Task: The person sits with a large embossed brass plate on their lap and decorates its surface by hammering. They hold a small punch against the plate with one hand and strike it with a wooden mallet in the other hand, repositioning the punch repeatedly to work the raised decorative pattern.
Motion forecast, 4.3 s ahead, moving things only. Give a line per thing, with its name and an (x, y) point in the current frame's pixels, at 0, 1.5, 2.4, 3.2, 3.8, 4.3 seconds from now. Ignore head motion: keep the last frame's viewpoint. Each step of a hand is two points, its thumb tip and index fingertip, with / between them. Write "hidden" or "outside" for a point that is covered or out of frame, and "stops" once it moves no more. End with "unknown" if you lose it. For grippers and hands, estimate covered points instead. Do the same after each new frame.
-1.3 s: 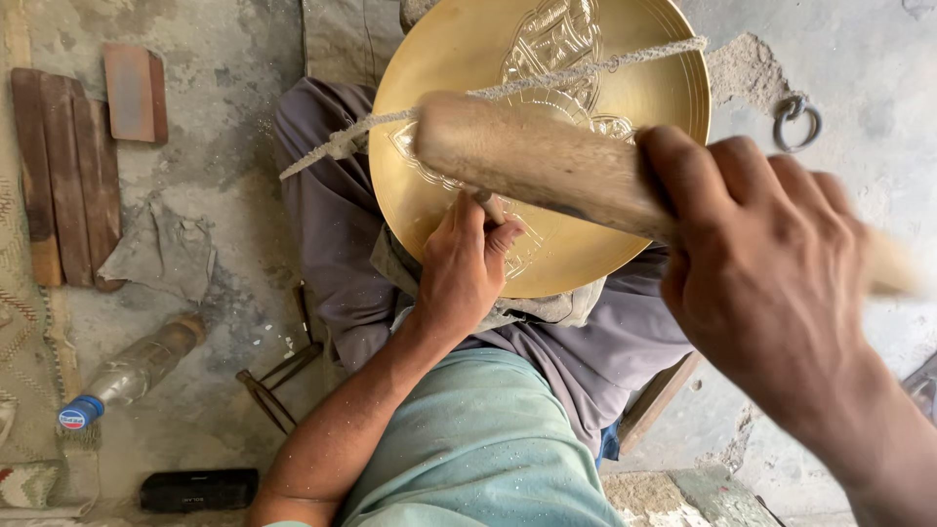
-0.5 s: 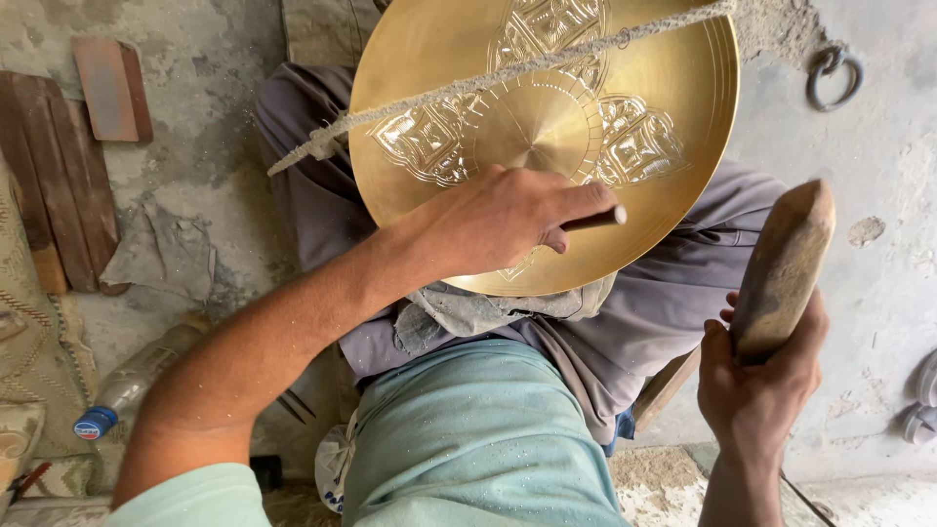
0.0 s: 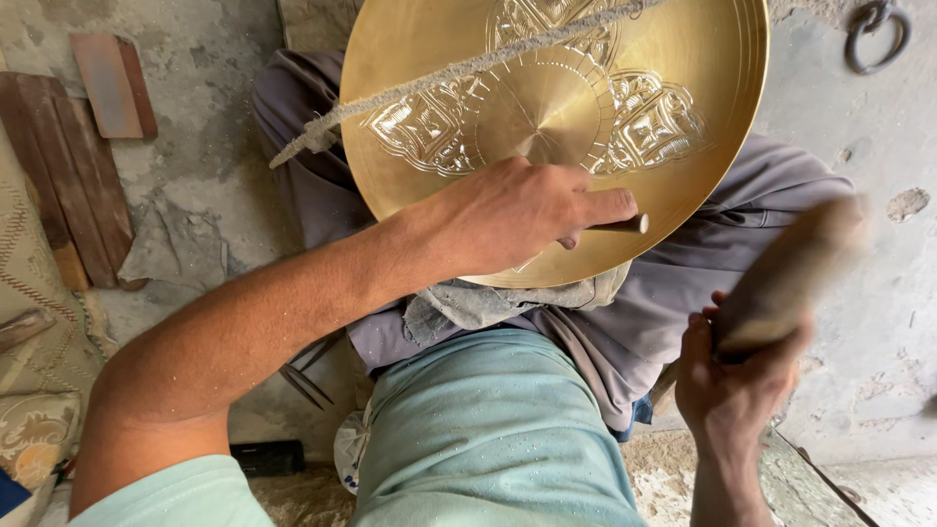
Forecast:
wooden mallet: (776, 290) (788, 330) (784, 302) (697, 238) (725, 290) (733, 355)
small metal punch: (608, 224) (658, 250) (629, 217) (604, 188) (629, 249) (601, 279)
left hand: (575, 214)/(634, 201) (626, 244)/(678, 240) (599, 199)/(654, 199) (585, 207)/(628, 169) (604, 243)/(641, 241) (597, 261)/(602, 273)
right hand: (715, 330)/(759, 284) (661, 322)/(719, 316) (670, 304)/(737, 285) (694, 305)/(736, 262) (624, 291)/(669, 282) (623, 269)/(650, 271)

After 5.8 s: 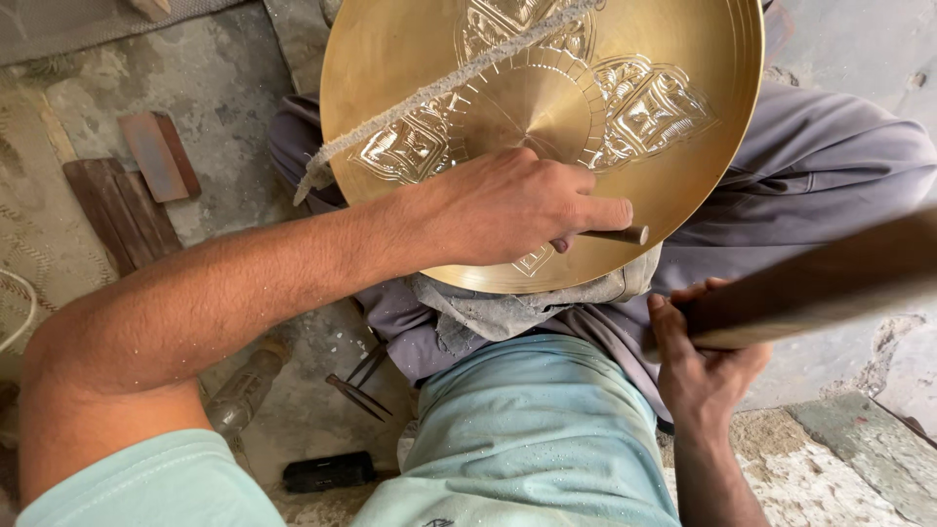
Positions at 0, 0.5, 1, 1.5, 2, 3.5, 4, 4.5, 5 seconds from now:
wooden mallet: (798, 293) (833, 260) (851, 293) (889, 285) (848, 261) (867, 200) (592, 178) (582, 146) (549, 158)
small metal punch: (608, 234) (588, 216) (673, 229) (676, 231) (654, 217) (419, 247) (445, 269) (444, 255) (442, 240)
left hand: (568, 217)/(622, 215) (556, 238)/(606, 199) (644, 235)/(713, 205) (635, 231)/(699, 213) (640, 247)/(674, 189) (460, 244)/(432, 236) (473, 246)/(433, 240) (482, 231)/(450, 217) (477, 242)/(447, 246)
right hand: (659, 294)/(702, 285) (711, 304)/(758, 294) (774, 338)/(835, 311) (805, 319)/(848, 278) (871, 290)/(925, 243) (871, 259)/(922, 214) (727, 197)/(688, 104) (771, 159)/(658, 115) (696, 158)/(610, 136)

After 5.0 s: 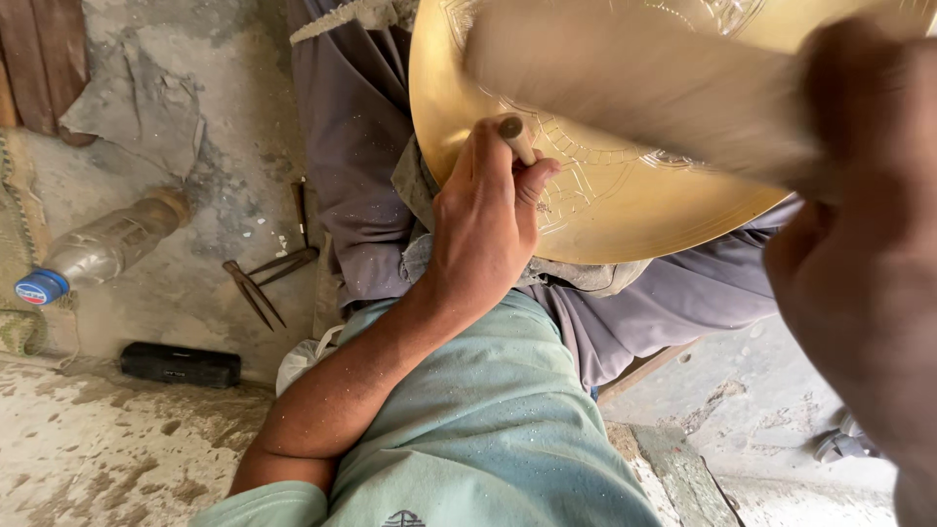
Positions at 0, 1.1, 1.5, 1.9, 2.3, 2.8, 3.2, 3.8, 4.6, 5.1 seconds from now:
wooden mallet: (717, 105) (778, 74) (729, 111) (731, 111) (725, 124) (750, 149) (754, 156) (891, 320) (843, 290) (756, 247)
small metal punch: (521, 146) (534, 130) (546, 141) hidden hidden hidden hidden (651, 68) (696, 173) (698, 173)
left hand: (555, 164)/(523, 154) (573, 144)/(546, 124) (576, 154)/(548, 133) (581, 153)/(557, 122) (581, 164)/(558, 131) (568, 175)/(559, 144) (586, 169)/(565, 144) (656, 134)/(673, 58) (649, 156)/(732, 149) (651, 167)/(727, 149)
right hand: (855, 163)/(818, 107) (865, 179)/(837, 51) (877, 176)/(860, 22) (873, 193)/(864, 40) (870, 199)/(848, 91) (866, 218)/(838, 122) (886, 216)/(864, 148) (823, 312)/(876, 287) (772, 268)/(831, 248) (744, 283)/(779, 260)

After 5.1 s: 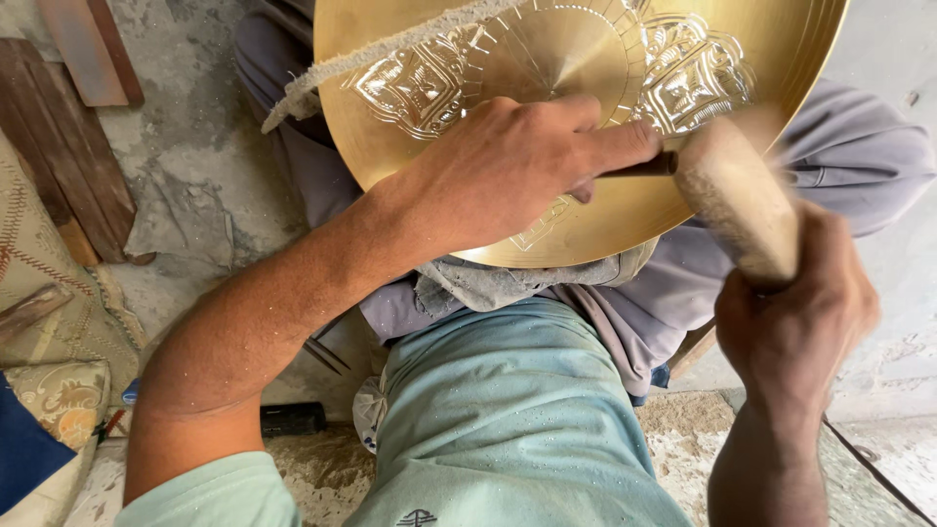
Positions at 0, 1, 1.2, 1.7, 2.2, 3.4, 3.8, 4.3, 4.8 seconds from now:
wooden mallet: (750, 212) (782, 202) (757, 196) (860, 154) (784, 119) (887, 176) (792, 165) (764, 202) (837, 262)
small metal punch: (638, 167) (610, 172) (595, 159) (489, 141) (500, 154) (576, 138) (586, 153) (537, 147) (350, 276)
left hand: (591, 171)/(660, 135) (565, 174)/(622, 141) (554, 172)/(609, 128) (528, 163)/(493, 132) (533, 172)/(500, 138) (576, 181)/(584, 108) (572, 179)/(598, 118) (557, 173)/(535, 134) (391, 280)/(361, 269)
right hand: (748, 252)/(777, 221) (736, 249)/(770, 229) (734, 242)/(767, 208) (791, 221)/(825, 200) (792, 165)/(811, 97) (820, 216)/(835, 201) (826, 191)/(845, 146) (821, 225)/(833, 176) (769, 260)/(777, 268)

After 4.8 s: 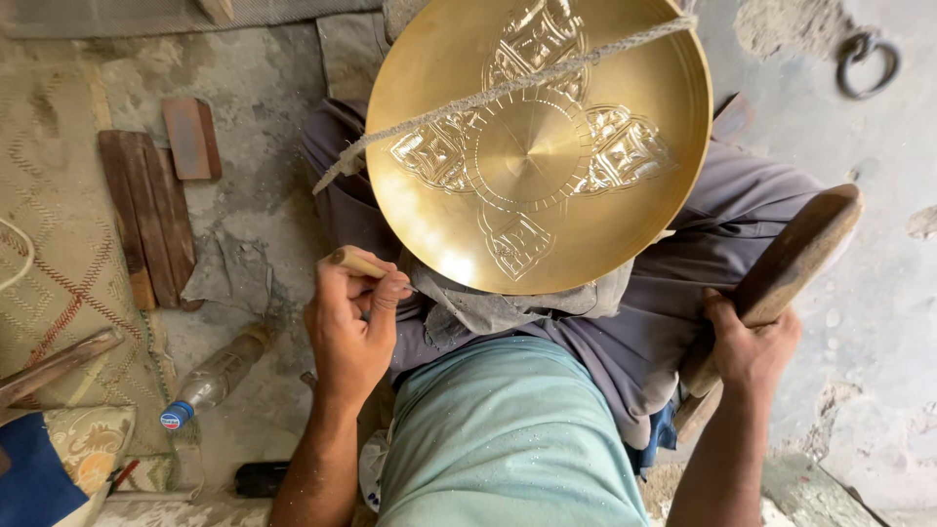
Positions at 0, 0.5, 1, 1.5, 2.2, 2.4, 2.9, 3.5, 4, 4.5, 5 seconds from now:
wooden mallet: (769, 285) (766, 320) (756, 306) (772, 286) (702, 277) (686, 275) (669, 257) (781, 238) (743, 181) (742, 282) (718, 328)
small metal punch: (370, 269) (414, 349) (467, 242) (590, 197) (593, 212) (593, 219) (587, 213) (565, 196) (543, 189) (552, 174) (578, 217)
left hand: (400, 273)/(379, 266) (438, 364)/(422, 343) (496, 265)/(479, 233) (570, 202)/(613, 183) (563, 205)/(612, 198) (565, 207)/(595, 203) (558, 206)/(593, 199) (535, 202)/(571, 179) (527, 206)/(543, 172) (539, 194)/(557, 164) (539, 209)/(574, 196)
right hand: (713, 286)/(725, 296) (712, 333)/(737, 327) (710, 315)/(735, 311) (699, 322)/(742, 298) (658, 326)/(716, 275) (660, 327)/(713, 276) (659, 320)/(702, 265) (692, 272)/(779, 244) (681, 254)/(737, 189) (641, 330)/(658, 306) (627, 339)/(669, 321)

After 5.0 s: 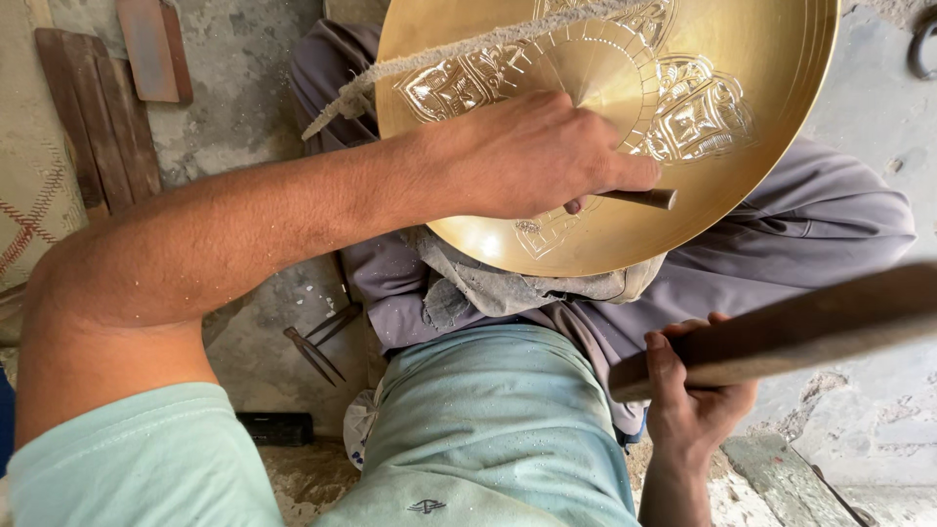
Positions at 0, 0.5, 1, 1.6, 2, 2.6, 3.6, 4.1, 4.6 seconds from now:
wooden mallet: (769, 337) (720, 344) (648, 313) (801, 303) (897, 294) (843, 99) outside (888, 178) (735, 270)
small metal punch: (634, 196) (619, 221) (611, 224) (637, 150) (647, 159) (577, 119) (520, 141) (633, 152) (657, 210)
left hand: (586, 181)/(633, 170) (577, 187)/(623, 197) (570, 183)/(606, 194) (597, 178)/(668, 119) (597, 164)/(680, 129) (580, 144)/(583, 88) (559, 157)/(531, 144) (590, 158)/(639, 129) (616, 176)/(657, 170)
right hand: (659, 338)/(708, 321) (630, 343)/(651, 338) (607, 342)/(647, 324) (701, 329)/(763, 315) (769, 301)/(871, 268) (870, 97)/(909, 32) (889, 131)/outside (878, 233)/(935, 160) (737, 316)/(778, 269)

